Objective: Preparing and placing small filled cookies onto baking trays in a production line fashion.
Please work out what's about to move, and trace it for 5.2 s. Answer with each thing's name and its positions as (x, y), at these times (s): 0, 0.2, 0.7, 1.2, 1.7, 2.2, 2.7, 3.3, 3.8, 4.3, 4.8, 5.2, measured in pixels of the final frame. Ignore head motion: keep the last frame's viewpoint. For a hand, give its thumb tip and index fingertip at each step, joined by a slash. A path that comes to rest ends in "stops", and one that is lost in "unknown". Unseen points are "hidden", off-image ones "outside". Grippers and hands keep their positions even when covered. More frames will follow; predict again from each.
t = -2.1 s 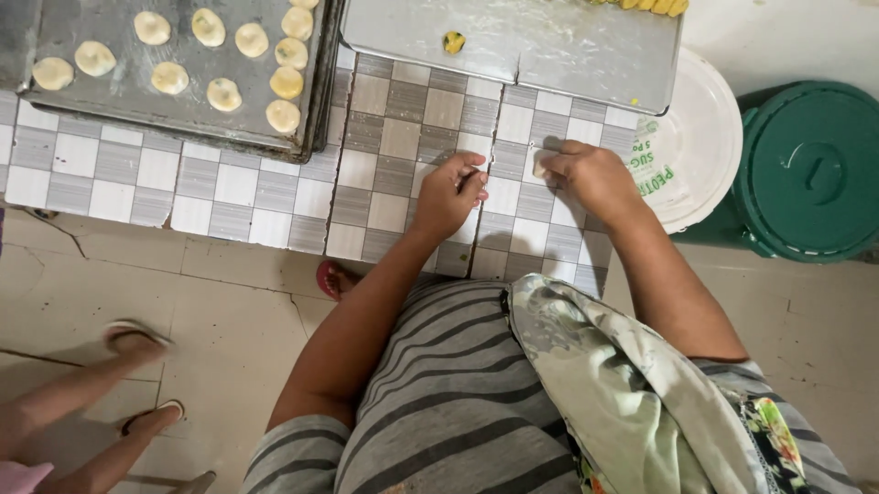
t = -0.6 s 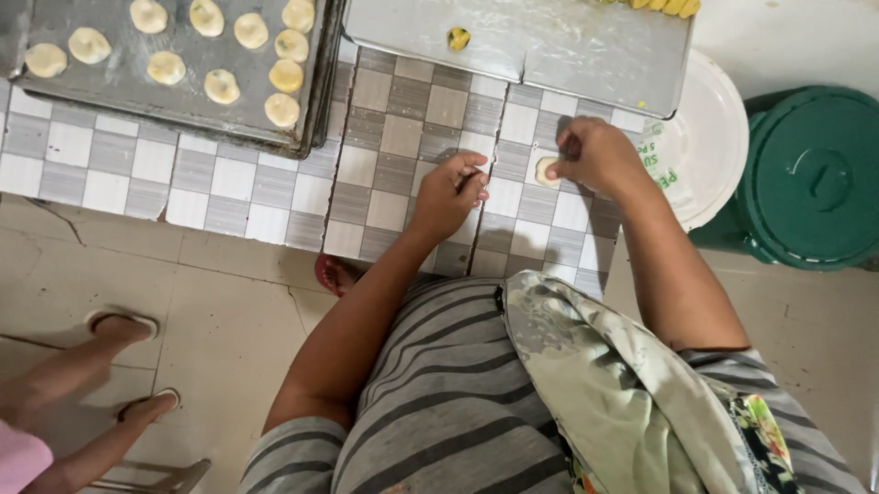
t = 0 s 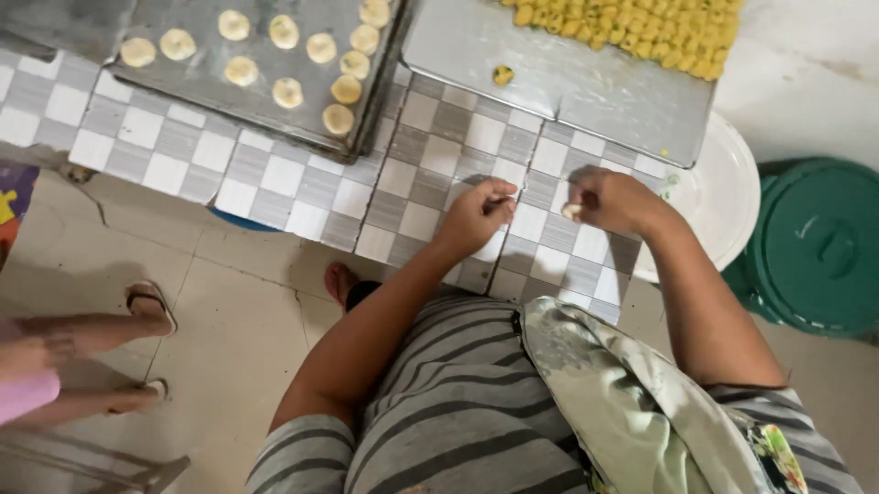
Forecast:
round filled cookie: (571, 210) (548, 208) (302, 142) (195, 8) stops
left hand: (509, 208)/(514, 191) (505, 222)/(504, 183) (299, 150)/(302, 131) (192, 5)/outside (209, 37)/(185, 0) (190, 58)/(161, 15) (301, 166)/(286, 128) (314, 230)/(296, 202) (195, 236)/(169, 208) (13, 303)/outside outside outside
right hand: (571, 220)/(571, 205) (551, 219)/(554, 207) (377, 198)/(368, 170) (339, 186)/(340, 158) (324, 194)/(330, 165) (538, 106)/(552, 93) (511, 89)/(515, 79) (499, 70)/(497, 47) (212, 55)/(184, 19) outside outside outside

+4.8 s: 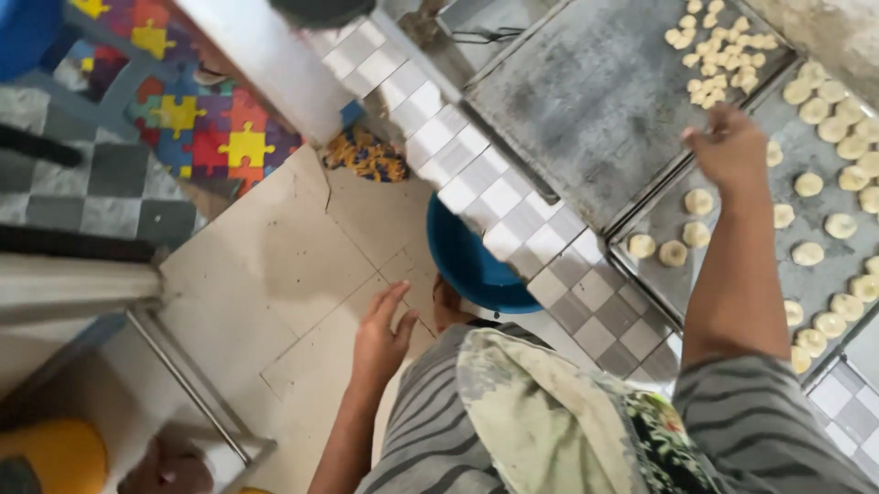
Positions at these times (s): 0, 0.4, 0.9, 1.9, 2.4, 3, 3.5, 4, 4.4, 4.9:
handful of dough pieces: hidden (709, 78) (707, 84) (534, 113) (552, 120) (535, 123) (529, 152) (540, 294) (561, 401) (709, 486)
small pale dough piece: hidden hidden hidden hidden hidden (676, 32) (604, 81) (623, 283) (779, 450) outside
left hand: (415, 312)/(408, 284) (424, 196)/(424, 171) (473, 156)/(483, 130) (545, 83)/(553, 93) (568, 86)/(582, 100) (549, 96)/(558, 101) (537, 109)/(555, 125) (551, 271)/(569, 264) (569, 398)/(589, 368) (726, 471)/(719, 465)
right hand: (689, 131)/(708, 128) (685, 81)/(729, 83) (683, 90)/(720, 87) (661, 99)/(669, 83) (687, 27)/(698, 7) (672, 42)/(682, 31) (587, 96)/(612, 81) (619, 292)/(643, 281) (769, 448)/(788, 445) outside

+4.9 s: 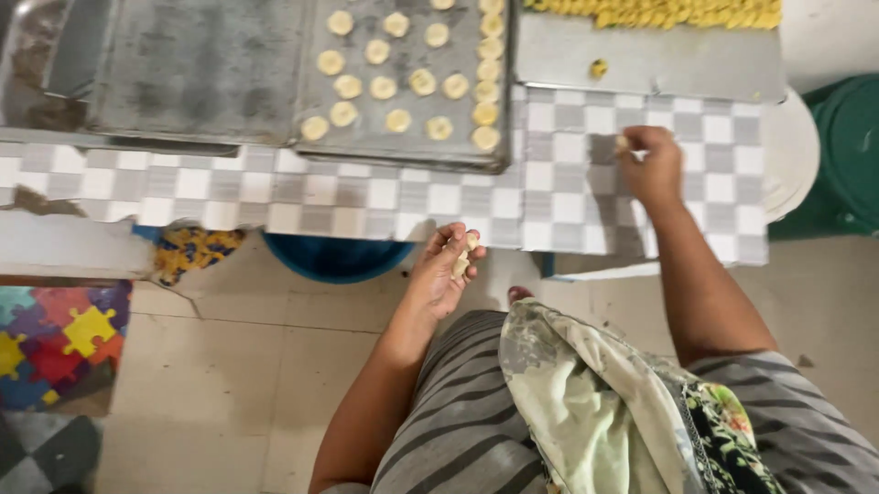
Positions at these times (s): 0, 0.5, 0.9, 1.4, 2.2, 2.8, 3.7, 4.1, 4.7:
handful of dough pieces: (464, 255) (578, 212) (583, 186) (561, 146) (546, 150) (549, 159) (583, 187) (583, 181) (605, 161)
small pale dough piece: (622, 143) (601, 130) stops
small pale dough piece: hidden hidden hidden (589, 125) (566, 130) stops
left hand: (463, 234)/(461, 235) (581, 206)/(573, 202) (589, 176)/(577, 173) (583, 144)/(567, 132) (558, 145)/(545, 140) (562, 153)/(549, 150) (590, 170)/(585, 159) (587, 152)/(580, 159) (610, 144)/(605, 151)
right hand: (623, 148)/(625, 133) (623, 78)/(626, 49) (577, 97)/(580, 60) (596, 128)/(593, 113) (533, 67)/(527, 45) (525, 127)/(515, 84) (633, 114)/(622, 110) (621, 88)/(624, 71) (630, 157)/(625, 139)

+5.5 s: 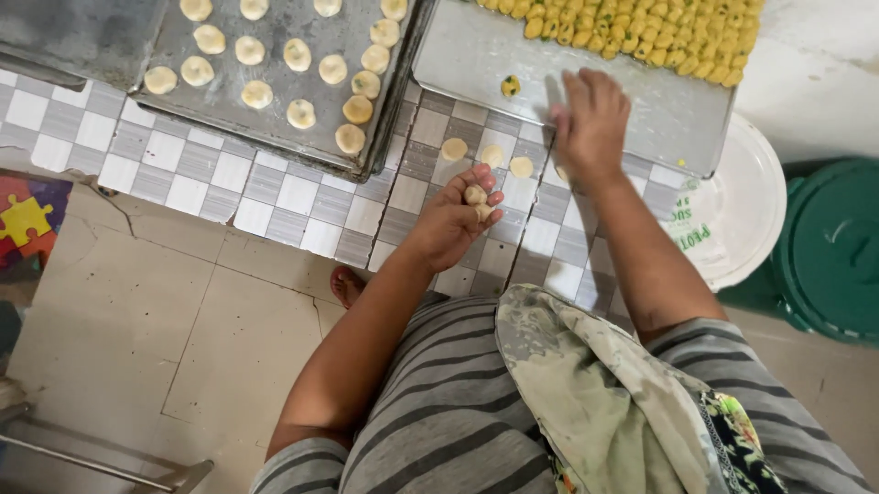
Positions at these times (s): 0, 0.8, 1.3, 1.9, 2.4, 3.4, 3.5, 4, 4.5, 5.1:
handful of dough pieces: (478, 202) (510, 195) (513, 183) (534, 187) (539, 188) (549, 185) (547, 190) (554, 211) (552, 216) (538, 212)
small pale dough piece: hidden (529, 194) (604, 170) hidden hidden hidden (591, 190) stops
small pale dough piece: hidden hidden hidden hidden hidden (586, 195) (601, 205) (624, 232) stops
small pale dough piece: hidden hidden hidden hidden hidden hidden hidden hidden (575, 220) (593, 228)
left hand: (479, 225)/(485, 173) (516, 176)/(517, 185) (507, 159)/(514, 169) (536, 188)/(542, 176) (563, 198)/(559, 178) (576, 192)/(564, 188) (575, 199)/(562, 194) (566, 209)/(560, 203) (575, 206)/(571, 213) (556, 219)/(546, 213)
right hand: (562, 100)/(567, 71) (522, 205)/(526, 185) (605, 176)/(609, 163) (572, 147)/(586, 105) (575, 180)/(581, 161) (571, 207)/(584, 182) (593, 204)/(596, 194) (646, 191)/(661, 187) (581, 226)/(587, 212) (601, 166)/(620, 155)

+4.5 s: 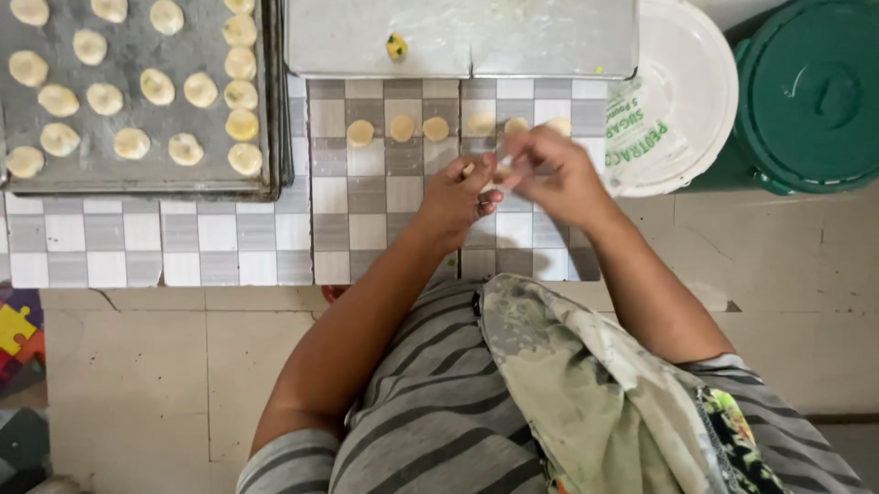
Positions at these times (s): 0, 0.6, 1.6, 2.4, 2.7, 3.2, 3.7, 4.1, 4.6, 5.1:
small pale dough piece: (503, 169) (527, 167) stops
handful of dough pieces: hidden hidden hidden hidden hidden outside outside outside (156, 131) (275, 161)
left hand: (492, 156)/(494, 164) (481, 175)/(468, 172) (430, 184)/(437, 140) (97, 191)/(67, 169) outside outside outside outside (157, 134)/(159, 113) (261, 154)/(282, 137)
right hand: (502, 176)/(504, 160) (508, 104)/(526, 84) (454, 99)/(461, 51) (311, 139)/(322, 74) (110, 237)/(98, 171) (143, 231)/(153, 188) (153, 242)/(160, 201) (162, 247)/(166, 208) (89, 170)/(126, 111) (359, 200)/(371, 160)

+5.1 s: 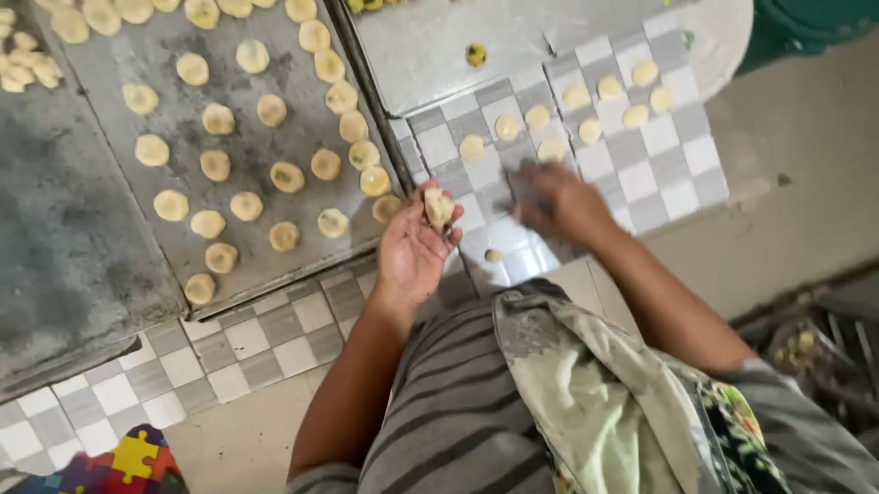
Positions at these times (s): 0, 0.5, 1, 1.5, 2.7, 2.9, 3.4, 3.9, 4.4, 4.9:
handful of dough pieces: (438, 207) (462, 223) (470, 204) (449, 209) (413, 204) hidden hidden hidden hidden hidden
small pale dough piece: hidden hidden hidden (475, 198) (439, 165) stops
small pale dough piece: hidden hidden hidden hidden hidden (452, 219) (477, 196) stops
left hand: (420, 206)/(430, 184) (461, 226)/(455, 201) (466, 202)/(457, 197) (445, 205)/(437, 196) (410, 207)/(413, 208) (453, 224)/(444, 221) (445, 222)/(438, 209) (493, 244)/(474, 193) (532, 239)/(512, 191) (386, 248)/(372, 225)
right hand: (516, 213)/(512, 174) (516, 190)/(517, 176) (484, 145)/(480, 109) (476, 201)/(480, 190) (430, 144)/(408, 112) (389, 159)/(381, 108) (420, 166)/(427, 104) (488, 199)/(484, 186) (660, 150)/(660, 134) (653, 103)/(682, 62)

